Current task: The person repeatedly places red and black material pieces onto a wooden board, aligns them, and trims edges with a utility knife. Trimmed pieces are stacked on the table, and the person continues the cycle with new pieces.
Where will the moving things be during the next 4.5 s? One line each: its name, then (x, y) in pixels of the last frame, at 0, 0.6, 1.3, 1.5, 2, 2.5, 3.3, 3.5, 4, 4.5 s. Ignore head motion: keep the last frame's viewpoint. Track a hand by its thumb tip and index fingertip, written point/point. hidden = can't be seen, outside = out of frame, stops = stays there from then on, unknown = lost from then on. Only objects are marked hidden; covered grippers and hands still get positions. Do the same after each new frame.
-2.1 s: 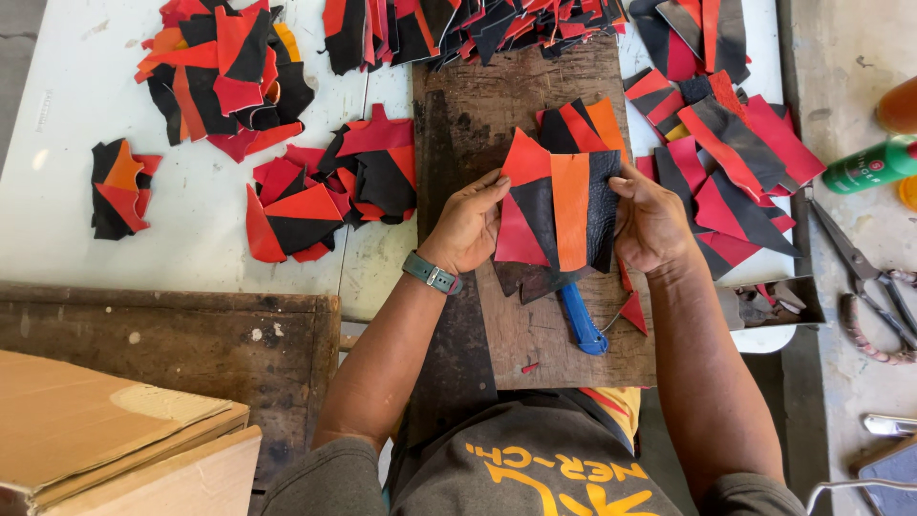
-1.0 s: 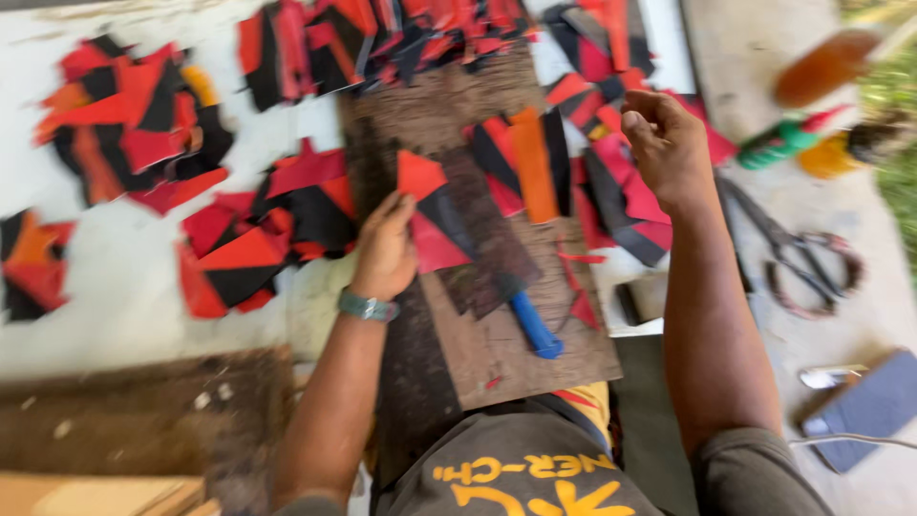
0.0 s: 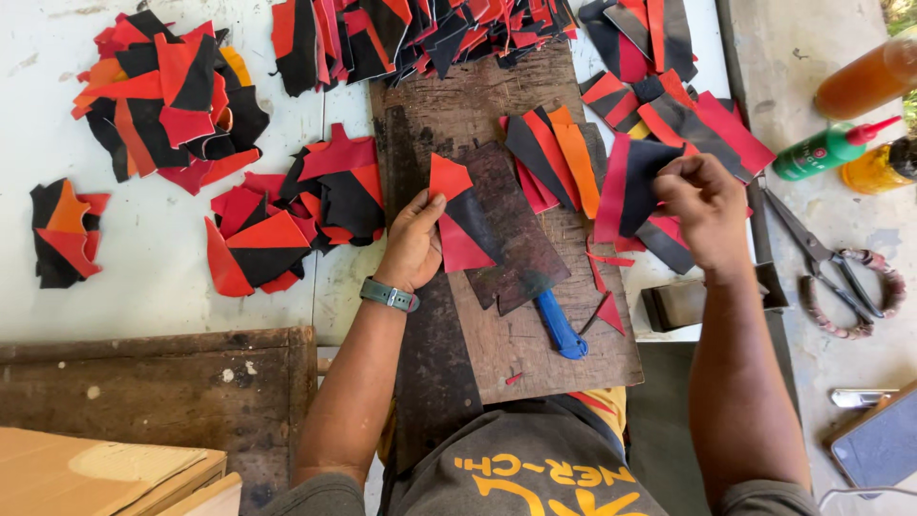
red, black and crimson patchwork piece: (460, 215) (501, 208) (512, 206) (508, 202) (523, 177) (466, 153) (288, 86) (296, 44) (335, 26) (327, 27)
crimson and black strip piece: (633, 189) (560, 216) (542, 215) (535, 194) (516, 217) (487, 181) hidden hidden hidden hidden
left hand: (439, 199)/(445, 193) (494, 198)/(505, 175) (506, 192)/(500, 176) (506, 186)/(500, 175) (512, 202)/(498, 185) (460, 172)/(444, 161) (291, 99)/(285, 100) (296, 54)/(279, 38) (335, 26)/(309, 4) outside
right hand: (662, 185)/(667, 171) (570, 210)/(573, 186) (547, 186)/(515, 175) (528, 192)/(504, 182) (528, 179)/(519, 149) (542, 217)/(551, 173) (563, 262)/(567, 239) (562, 259)/(567, 239) (569, 268)/(574, 253) (553, 266)/(555, 245)

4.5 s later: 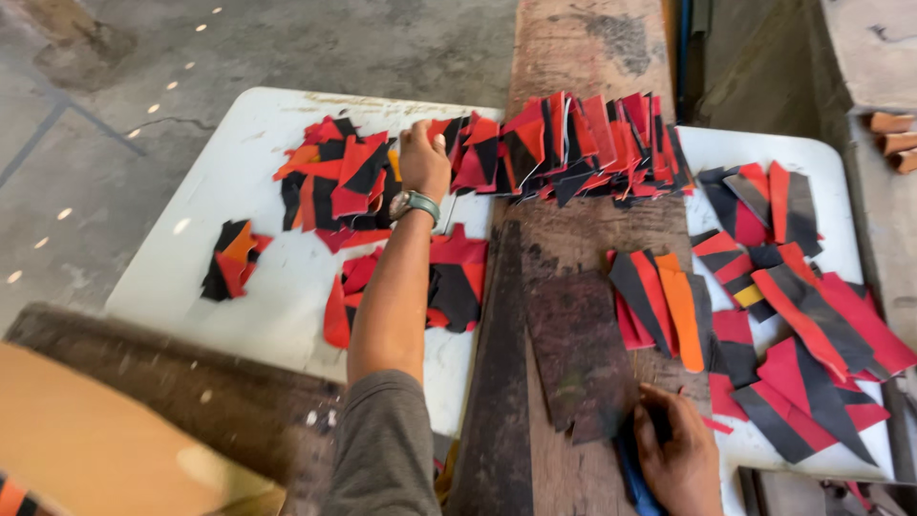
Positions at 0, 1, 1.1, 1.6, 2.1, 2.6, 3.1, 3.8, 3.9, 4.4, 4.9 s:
handleless saw blade: (499, 394) (498, 407) (499, 404) (734, 381) (752, 366) stops
rectangular metal template: (580, 354) (580, 354) (580, 354) (580, 354) (580, 354) (624, 319) (683, 321) (649, 352) (650, 351) (666, 353) (716, 343)
blue utility knife: (639, 466) (639, 466) (639, 466) (639, 466) (639, 466) (639, 466) (639, 466) (639, 466) (639, 466) (639, 466) (640, 424)
pink, black and red patchwork piece with tab: (457, 272) (457, 272) (457, 272) (460, 263) (460, 263) (458, 264) (443, 229) (559, 294) (557, 294) (551, 315) (524, 328)
left hand: (443, 123)/(428, 106) (490, 353)/(481, 349) (487, 344)/(476, 347) (472, 285)/(445, 265) (469, 288)/(444, 271) (463, 277)/(436, 263) (429, 246)/(424, 238) (537, 332)/(548, 310) (534, 336)/(547, 314) (531, 341)/(539, 321) (509, 341)/(499, 328)
right hand: (640, 408)/(646, 386) outside/(533, 461) (524, 510)/(523, 465) (819, 500)/(797, 461) (753, 409)/(790, 396) (664, 361)/(686, 364) (731, 379)/(756, 381) (716, 347)/(734, 338) (715, 347)/(735, 338) (729, 347)/(754, 336) (637, 450)/(662, 390)

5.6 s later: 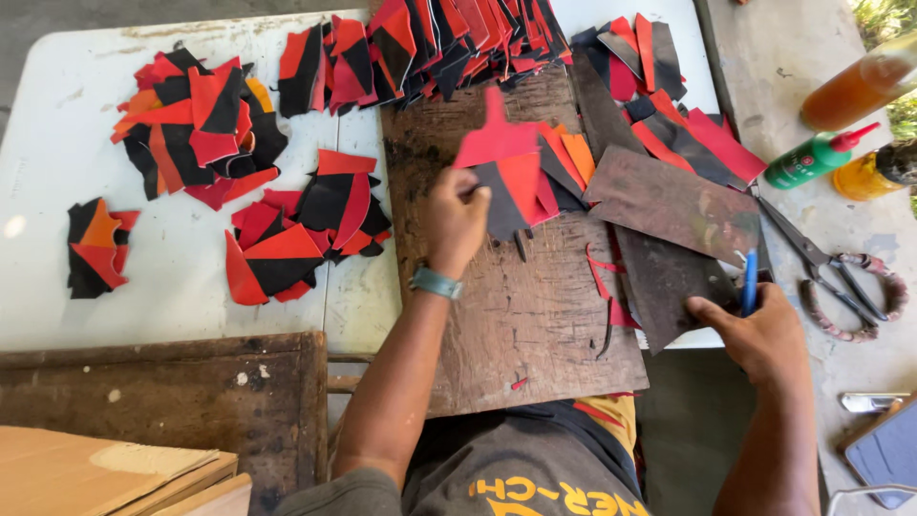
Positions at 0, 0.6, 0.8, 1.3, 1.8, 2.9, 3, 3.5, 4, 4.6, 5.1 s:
handleless saw blade: (662, 265) (791, 207) (822, 179) (802, 203) (531, 284) (483, 291) (482, 289) (483, 286) (486, 283) (489, 281) (494, 287)
rectangular metal template: (673, 205) (679, 127) (676, 109) (640, 147) stops
blue utility knife: (749, 282) hidden hidden hidden (652, 373) (563, 381) (553, 385) (601, 379) (586, 371) (546, 295) (542, 253)
pink, black and red patchwork piece with tab: (503, 169) (460, 190) (509, 195) (452, 213) (426, 209) (439, 185) stops
left hand: (484, 189)/(474, 180) (453, 209)/(441, 202) (495, 213)/(487, 205) (425, 224)/(408, 238) (433, 206)/(420, 189) (477, 245)/(469, 197) (479, 239)/(471, 190) (488, 247)/(486, 196) (490, 252)/(487, 199) (500, 249)/(486, 183) (506, 267)/(492, 183)
right hand: (693, 304)/(740, 303) (854, 246)/(857, 249) (872, 269)/(865, 273) (853, 339)/(848, 347) (629, 368)/(634, 345) (550, 408)/(552, 365) (549, 409)/(555, 361) (613, 366)/(602, 342) (592, 349)/(583, 334) (543, 262)/(549, 275) (526, 211)/(544, 214)

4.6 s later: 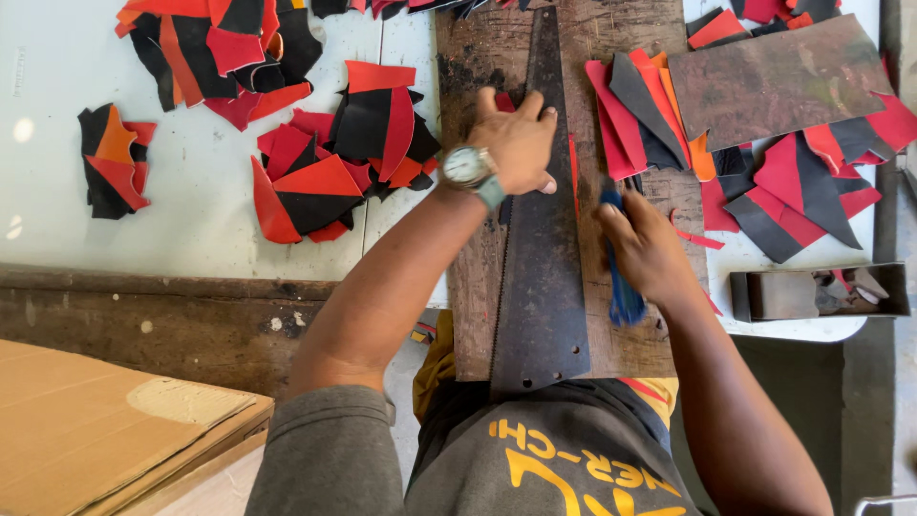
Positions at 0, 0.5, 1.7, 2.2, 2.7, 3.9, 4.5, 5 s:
handleless saw blade: (543, 229) (510, 222) (511, 227) (500, 230) (510, 234) (577, 285) stops
blue utility knife: (620, 258) (618, 205) (628, 219) (622, 220) (642, 255) (635, 234) (617, 243) (686, 312)
pink, black and red patchwork piece with tab: (504, 105) (504, 105) (504, 105) (504, 105) (504, 105) (506, 133) (493, 142) (556, 154)
left hand: (556, 191)/(549, 109) (559, 213)/(555, 111) (563, 207)/(557, 108) (562, 213)/(556, 113) (563, 207)/(558, 108) (518, 118)/(507, 103) (481, 118)/(464, 113) (508, 119)/(484, 114)
right hand: (606, 212)/(609, 227) (592, 148)/(611, 153) (606, 152)/(627, 159) (591, 171)/(613, 167) (612, 192)/(633, 194) (615, 240)/(643, 230) (588, 245)/(615, 225) (603, 163)/(593, 147)

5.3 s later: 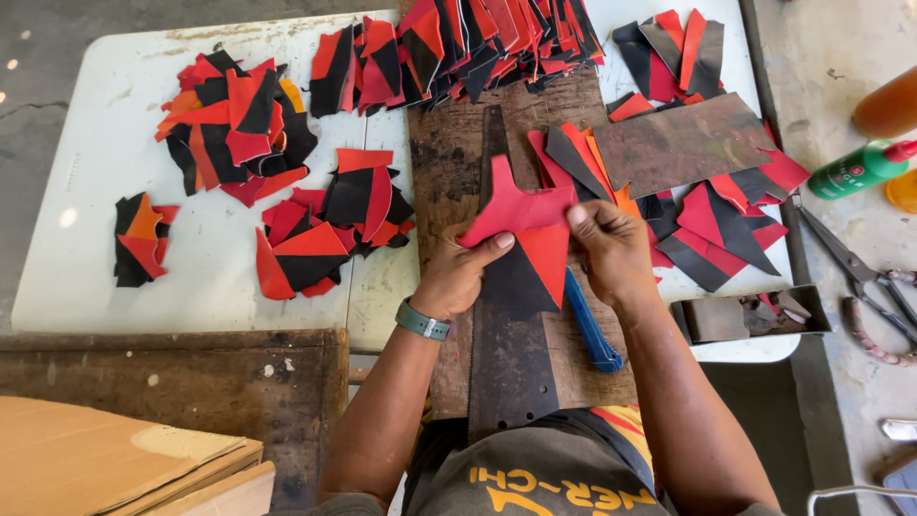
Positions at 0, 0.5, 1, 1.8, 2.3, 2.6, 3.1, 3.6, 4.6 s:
pink, black and red patchwork piece with tab: (523, 232) (526, 239) (505, 234) (564, 232) (614, 222) (620, 234) (610, 244) (609, 244) (493, 218)
large scissors with wrapped handles: (863, 280) (863, 280) (863, 280) (871, 290) outside (670, 308) (653, 298) (652, 302) (858, 318)
left hand: (508, 236)/(513, 211) (513, 242)/(517, 228) (484, 235)/(497, 223) (550, 236)/(555, 219) (595, 228)/(595, 208) (595, 237)/(596, 206) (590, 247)/(589, 211) (584, 246)/(585, 213) (444, 208)/(471, 196)
right hand: (577, 208)/(568, 218) (577, 226)/(569, 234) (631, 225)/(635, 226) outside (854, 345)/(875, 334) (661, 329)/(627, 309) (611, 317)/(605, 306) (610, 320)/(606, 314) (840, 362)/(879, 345)

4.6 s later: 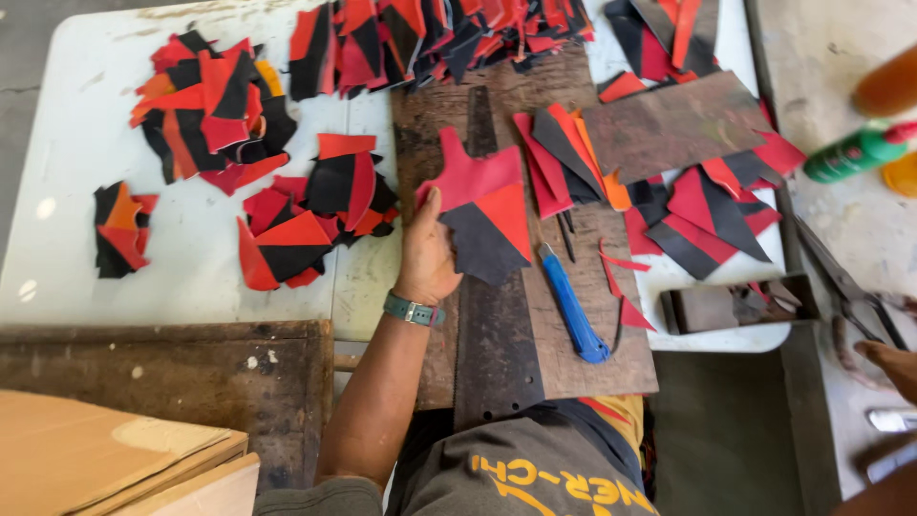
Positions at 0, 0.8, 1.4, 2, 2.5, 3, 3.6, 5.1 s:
rectangular metal template: (673, 126) (681, 124) (597, 179) (583, 186) (509, 269) (474, 297) stops
pink, black and red patchwork piece with tab: (480, 204) (477, 198) (479, 178) (471, 179) (386, 147) (465, 201) (473, 199) (454, 202)
large scissors with wrapped handles: (851, 301) (846, 296) (838, 288) stops
black pieces with red stripes: (691, 32) (691, 32) (691, 32) (691, 32) (691, 32) (691, 32) (691, 32) outside
left hand: (430, 193)/(459, 180) (411, 179)/(471, 170) (436, 152)/(520, 158) (425, 162)/(493, 150) (344, 149)/(358, 137) (436, 196)/(454, 187) (441, 193)/(467, 189) (417, 190)/(446, 187)
right hand: (831, 344)/(871, 327) (690, 151)/(780, 81) (670, 164)/(678, 144) (646, 171)/(652, 147) (581, 246)/(584, 212) (634, 274)/(626, 246) (687, 150)/(726, 112) outside

